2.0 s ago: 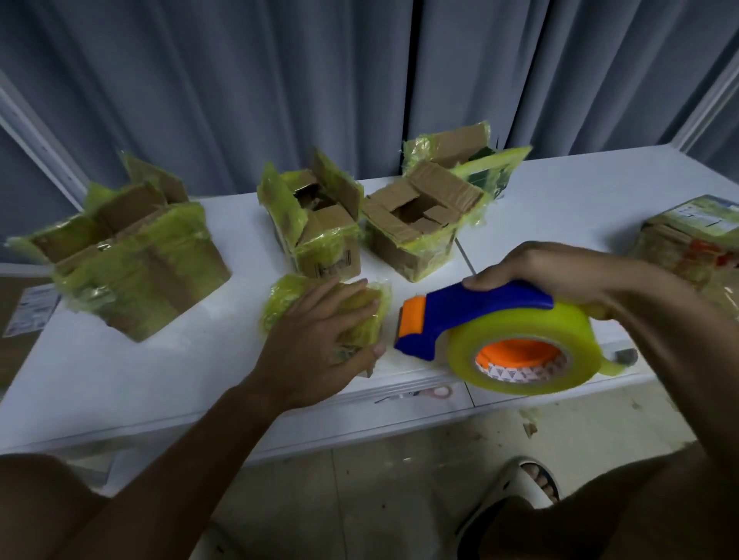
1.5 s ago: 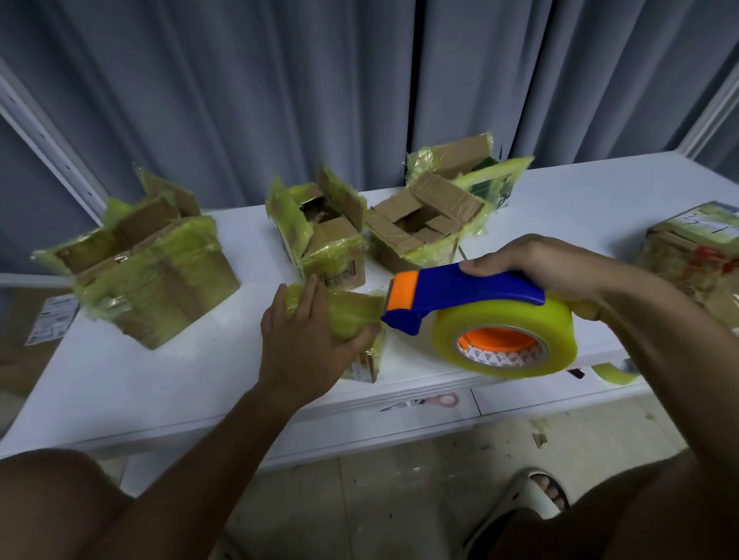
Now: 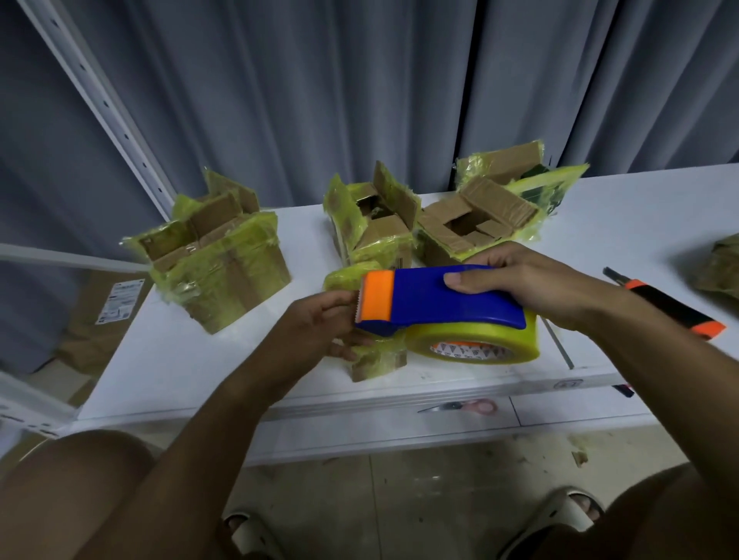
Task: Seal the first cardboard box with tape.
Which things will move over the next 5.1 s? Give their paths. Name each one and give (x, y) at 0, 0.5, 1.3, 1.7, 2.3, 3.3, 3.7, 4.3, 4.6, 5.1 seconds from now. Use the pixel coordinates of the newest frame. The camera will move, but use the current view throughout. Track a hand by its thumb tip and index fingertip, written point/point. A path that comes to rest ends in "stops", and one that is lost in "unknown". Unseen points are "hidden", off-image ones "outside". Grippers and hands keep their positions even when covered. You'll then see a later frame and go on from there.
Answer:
blue and orange tape dispenser: (442, 300) (427, 303) (466, 299) (479, 306) (469, 310) (471, 318) (469, 315) (477, 317) stops
yellow tape roll: (471, 339) (455, 336) (502, 328) (518, 331) (510, 334) (507, 348) (504, 346) (512, 355) (510, 362) (510, 361)
left hand: (356, 312)/(376, 304) (346, 314)/(362, 318) (350, 331)/(360, 338) (341, 350)/(352, 352) (354, 340)/(330, 322) (361, 348)/(362, 327) (372, 341)/(370, 322) (349, 338)/(354, 322) (367, 344)/(364, 318) (380, 345)/(382, 322)
right hand: (448, 275)/(441, 303) (430, 283)/(426, 302) (474, 283)/(472, 294) (487, 288)/(485, 301) (460, 294)/(472, 309) (466, 300)/(479, 316) (466, 298)/(473, 313) (474, 301)/(491, 318) (475, 314)/(491, 327) (478, 308)/(493, 322)

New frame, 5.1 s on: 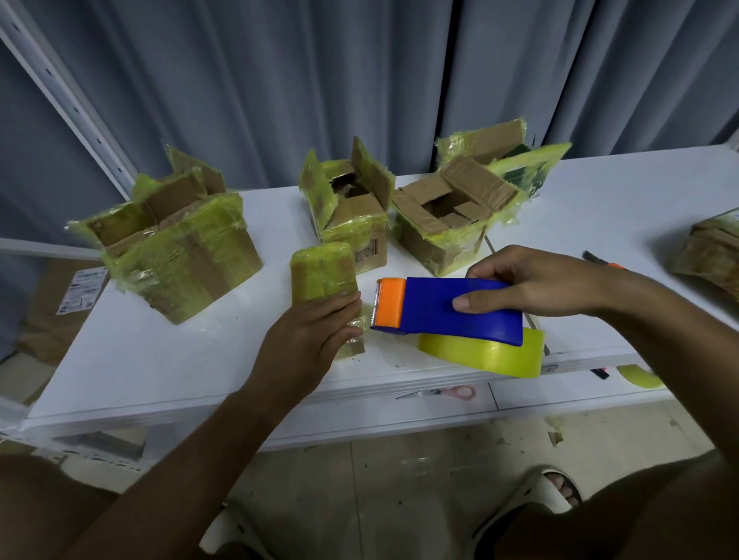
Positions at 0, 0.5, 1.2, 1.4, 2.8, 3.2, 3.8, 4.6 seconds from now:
blue and orange tape dispenser: (448, 309) (470, 317) (414, 333) (414, 324) (440, 291) (443, 277) (466, 266) (437, 290)
yellow tape roll: (482, 351) (511, 363) (454, 380) (453, 367) (476, 334) (479, 326) (498, 317) (470, 343)
small yellow-taped cardboard box: (327, 299) (327, 299) (329, 296) (329, 297) (333, 314) (325, 318) (332, 309) (331, 305)
left hand: (351, 335)/(354, 311) (348, 323)/(357, 303) (354, 325)/(360, 300) (354, 324)/(362, 300) (348, 363)/(320, 279) (303, 364)/(306, 291) (293, 323)/(323, 277) (339, 308)/(352, 285)
right hand: (449, 296)/(466, 310) (458, 309)/(498, 319) (384, 311)/(423, 309) (392, 304)/(429, 305) (418, 267)/(463, 288) (428, 251)/(478, 278) (449, 238)/(494, 269) (424, 267)/(444, 291)

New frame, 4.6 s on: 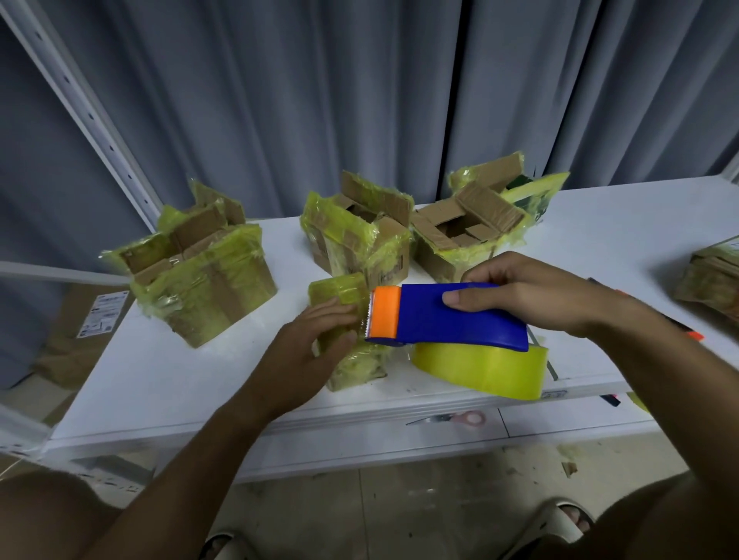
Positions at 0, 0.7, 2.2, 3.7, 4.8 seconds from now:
blue and orange tape dispenser: (448, 316) (418, 325) (440, 314) (445, 317) (457, 320)
yellow tape roll: (480, 367) (450, 369) (439, 381) (435, 370) (436, 364)
left hand: (354, 333)/(366, 311) (332, 337)/(344, 333) (335, 334)/(331, 346) (413, 338)/(387, 322) (413, 330)/(384, 316)
right hand: (436, 296)/(454, 317) (403, 301)/(428, 321) (443, 293)/(453, 305) (462, 313)/(480, 333) (477, 314)/(464, 319)

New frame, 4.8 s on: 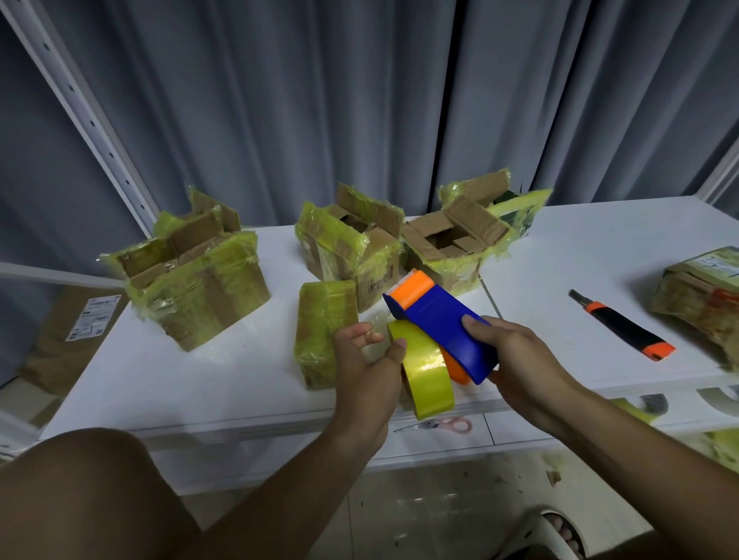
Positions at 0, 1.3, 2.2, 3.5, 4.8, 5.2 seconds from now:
blue and orange tape dispenser: (442, 327) (447, 339) (412, 320) (413, 343) (418, 331) (413, 327)
yellow tape roll: (421, 368) (422, 367) (427, 387) (421, 373) (439, 356) (431, 351)
left hand: (400, 335)/(373, 322) (408, 346)/(411, 352) (419, 353)/(415, 335) (316, 290)/(321, 290) (347, 345)/(347, 328) (317, 325)/(318, 327)
right hand: (461, 320)/(449, 326) (455, 359)/(440, 343) (427, 320)/(398, 318) (415, 320)/(419, 344) (393, 304)/(415, 331) (390, 300)/(410, 324)

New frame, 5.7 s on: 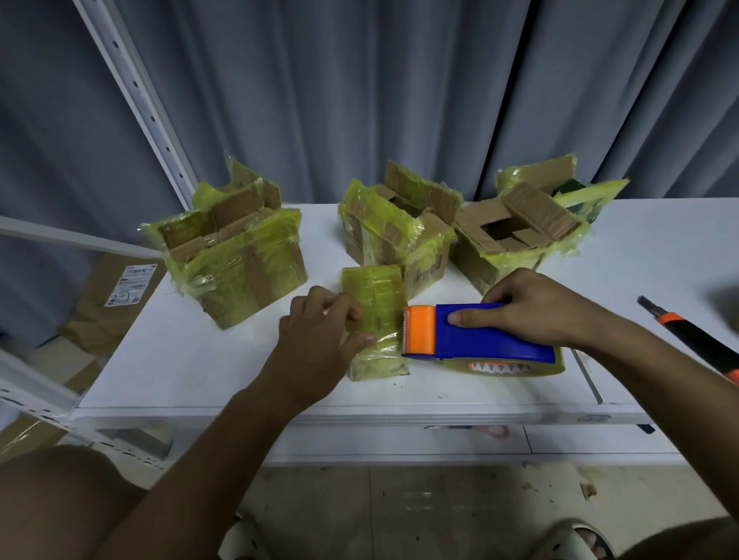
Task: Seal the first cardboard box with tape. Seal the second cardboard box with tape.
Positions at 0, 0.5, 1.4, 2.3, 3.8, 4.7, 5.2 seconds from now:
blue and orange tape dispenser: (478, 335) (481, 338) (477, 319) (491, 320) outside outside outside
yellow tape roll: (502, 364) (499, 369) hidden (540, 357) hidden hidden hidden
small yellow-taped cardboard box: (374, 322) (375, 319) (386, 319) (369, 308) (720, 159) (656, 208) (653, 210)
left hand: (368, 330)/(358, 320) (396, 333)/(392, 301) (396, 330)/(403, 303) (400, 354)/(339, 294) outside/(655, 149) (706, 202)/(624, 175) outside
right hand: (451, 306)/(469, 330) (462, 318)/(482, 342) (446, 296)/(489, 294) (466, 289)/(516, 315) outside outside outside

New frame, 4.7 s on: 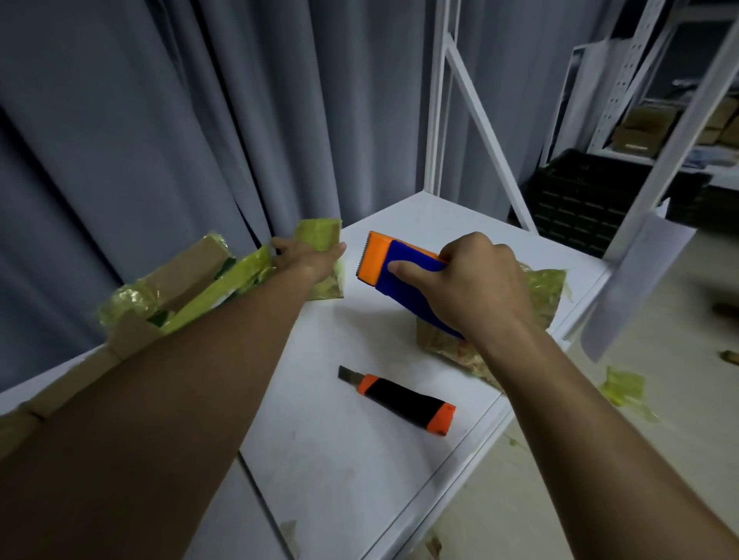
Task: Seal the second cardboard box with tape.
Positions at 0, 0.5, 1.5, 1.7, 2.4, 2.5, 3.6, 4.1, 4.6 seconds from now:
blue and orange tape dispenser: (413, 281) (471, 272) (503, 249) (349, 315) hidden hidden outside outside outside
brown cardboard box with label and red tape: (491, 329) (491, 329) (408, 297) (308, 383) outside outside outside outside outside
left hand: (343, 242)/(268, 239) (433, 317)/(422, 278) (414, 268)/(376, 290) (288, 347)/(292, 366) outside outside unknown
right hand: (390, 257)/(440, 275) (454, 236)/(503, 265) (495, 185)/(543, 245) (297, 243)/(429, 312) unknown

